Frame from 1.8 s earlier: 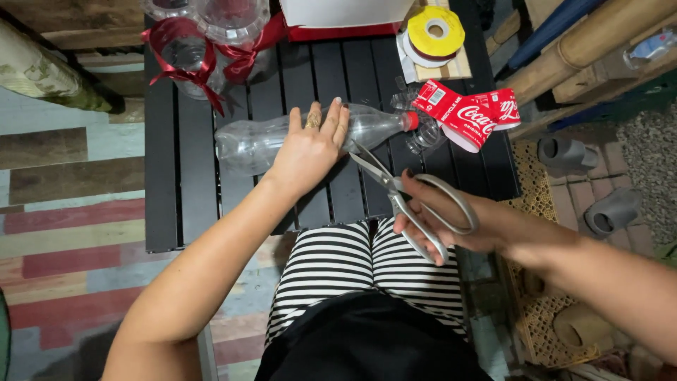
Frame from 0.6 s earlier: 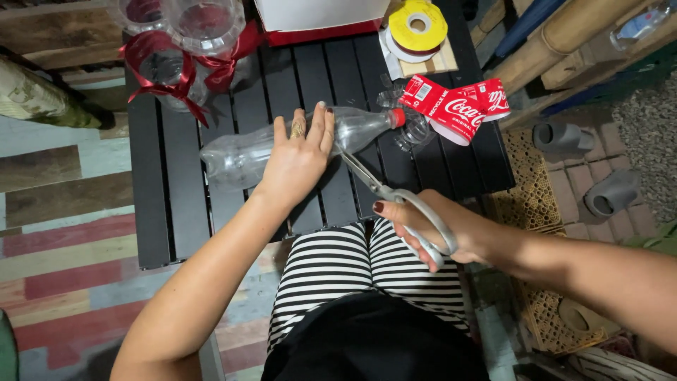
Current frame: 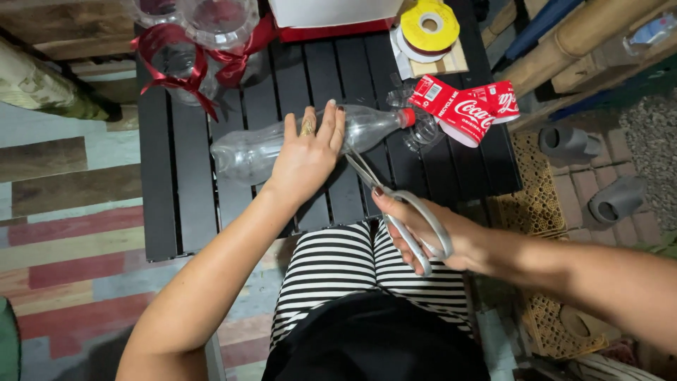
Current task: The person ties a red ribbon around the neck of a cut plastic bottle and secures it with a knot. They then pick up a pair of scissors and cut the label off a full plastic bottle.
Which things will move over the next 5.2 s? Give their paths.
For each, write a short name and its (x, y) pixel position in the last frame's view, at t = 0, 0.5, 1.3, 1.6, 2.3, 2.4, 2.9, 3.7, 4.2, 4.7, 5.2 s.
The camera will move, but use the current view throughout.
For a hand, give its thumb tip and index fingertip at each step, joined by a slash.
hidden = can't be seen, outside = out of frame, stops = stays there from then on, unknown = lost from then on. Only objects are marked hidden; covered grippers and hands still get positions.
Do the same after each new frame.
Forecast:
clear plastic bottle with red cap: (309, 141) (307, 141) (310, 139) (312, 139) (321, 142) (321, 141) (321, 140) (319, 142) (320, 141) (322, 129) (322, 129)
gray-handled scissors: (383, 192) (382, 191) (390, 202) (382, 209) (385, 214) (383, 212) (375, 210) (375, 209) (373, 209) (369, 209) (367, 214)
left hand: (326, 132)/(341, 107) (327, 133)/(342, 109) (329, 130)/(342, 106) (333, 130)/(344, 108) (338, 135)/(353, 114) (338, 134)/(350, 113) (335, 134)/(350, 111) (337, 133)/(349, 112) (334, 133)/(349, 112) (385, 219)/(347, 180) (398, 240)/(372, 209)
right hand: (377, 193)/(393, 241) (374, 194)/(394, 240) (382, 211)/(402, 246) (374, 221)/(389, 248) (381, 228)/(387, 255) (378, 226)/(385, 255) (372, 225)/(380, 253) (369, 226)/(383, 254) (364, 231)/(379, 253) (358, 232)/(373, 248) (362, 230)/(365, 246)

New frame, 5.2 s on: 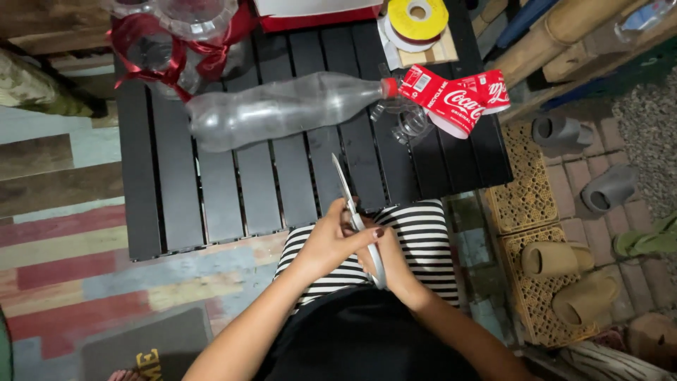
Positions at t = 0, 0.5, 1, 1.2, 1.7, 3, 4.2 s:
clear plastic bottle with red cap: (290, 108) (283, 96) (295, 134) (296, 136) (297, 138) (293, 136) (289, 128)
gray-handled scissors: (353, 210) (363, 215) (366, 209) (370, 204) (368, 203) (366, 196) (374, 190)
left hand: (384, 236)/(358, 204) (316, 110)/(292, 52) (312, 122)/(323, 92) (310, 123)/(328, 96) (320, 123)/(344, 102) (330, 134)/(346, 111) (304, 112)/(317, 86)
right hand: (349, 226)/(352, 242) (352, 239)/(354, 245) (356, 227)/(364, 245) (360, 226)/(373, 243) (360, 218)/(371, 242) (357, 214)/(372, 234) (371, 198)/(376, 229)

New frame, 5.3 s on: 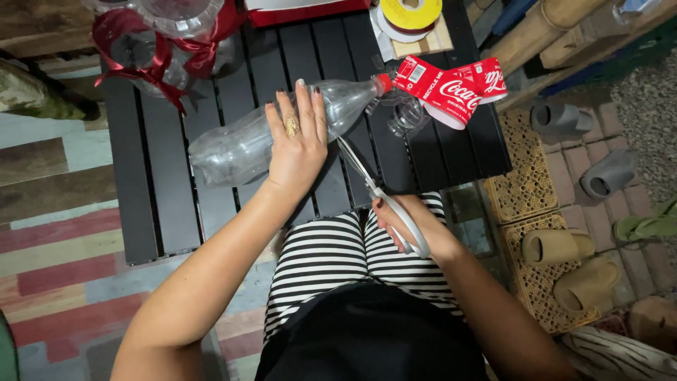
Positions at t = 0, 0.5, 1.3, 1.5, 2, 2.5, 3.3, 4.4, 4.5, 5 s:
gray-handled scissors: (373, 187) (370, 187) (368, 187) (367, 187) (373, 195) (365, 199) stops
right hand: (374, 198)/(383, 229) (372, 197)/(376, 224) (355, 203)/(376, 227) (357, 208)/(376, 227) (365, 219)/(371, 226) (364, 214)/(364, 237) (356, 206)/(371, 232) (365, 204)/(367, 232) (367, 205)/(371, 235) (362, 208)/(371, 232)

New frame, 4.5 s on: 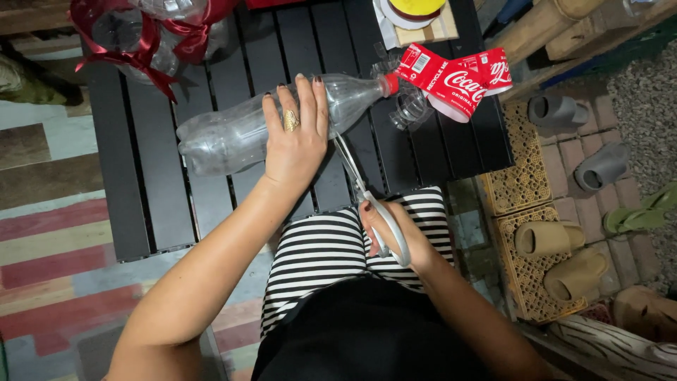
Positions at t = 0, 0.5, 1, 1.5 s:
right hand: (364, 200)/(367, 231) (358, 204)/(367, 228) (358, 206)/(367, 231) (351, 213)/(366, 235)

